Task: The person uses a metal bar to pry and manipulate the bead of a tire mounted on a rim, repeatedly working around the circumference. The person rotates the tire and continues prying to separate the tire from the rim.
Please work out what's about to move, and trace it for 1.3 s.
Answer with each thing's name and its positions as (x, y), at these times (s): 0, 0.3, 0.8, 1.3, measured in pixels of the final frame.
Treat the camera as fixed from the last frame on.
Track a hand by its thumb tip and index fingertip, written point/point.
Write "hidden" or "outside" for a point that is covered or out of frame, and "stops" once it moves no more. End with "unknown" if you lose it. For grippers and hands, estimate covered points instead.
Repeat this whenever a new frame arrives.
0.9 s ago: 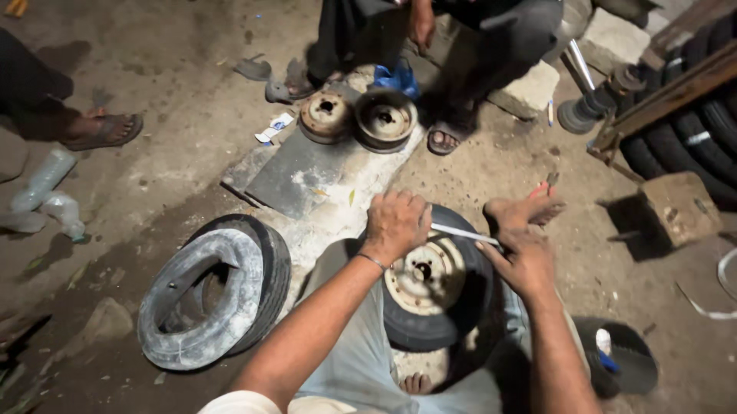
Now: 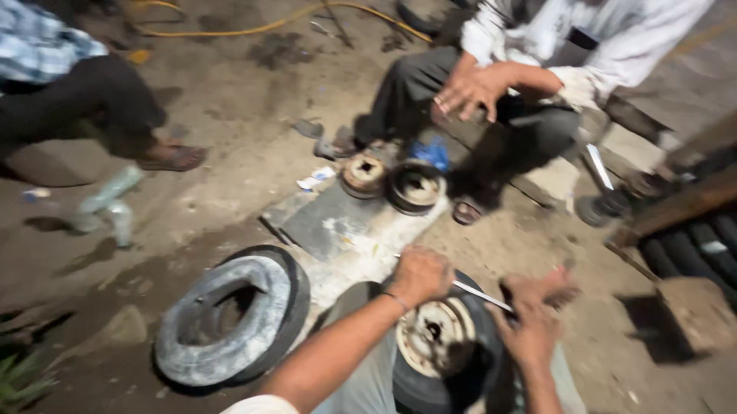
metal socket wrench with bar handle: (480, 296) (453, 286) (493, 293) (521, 341)
left hand: (452, 270)/(440, 271) (434, 276)/(427, 259) (389, 287)/(378, 287) (396, 289)/(384, 289)
right hand: (487, 308)/(510, 295) (456, 298)/(480, 296) (513, 291)/(523, 296) (542, 343)/(562, 363)

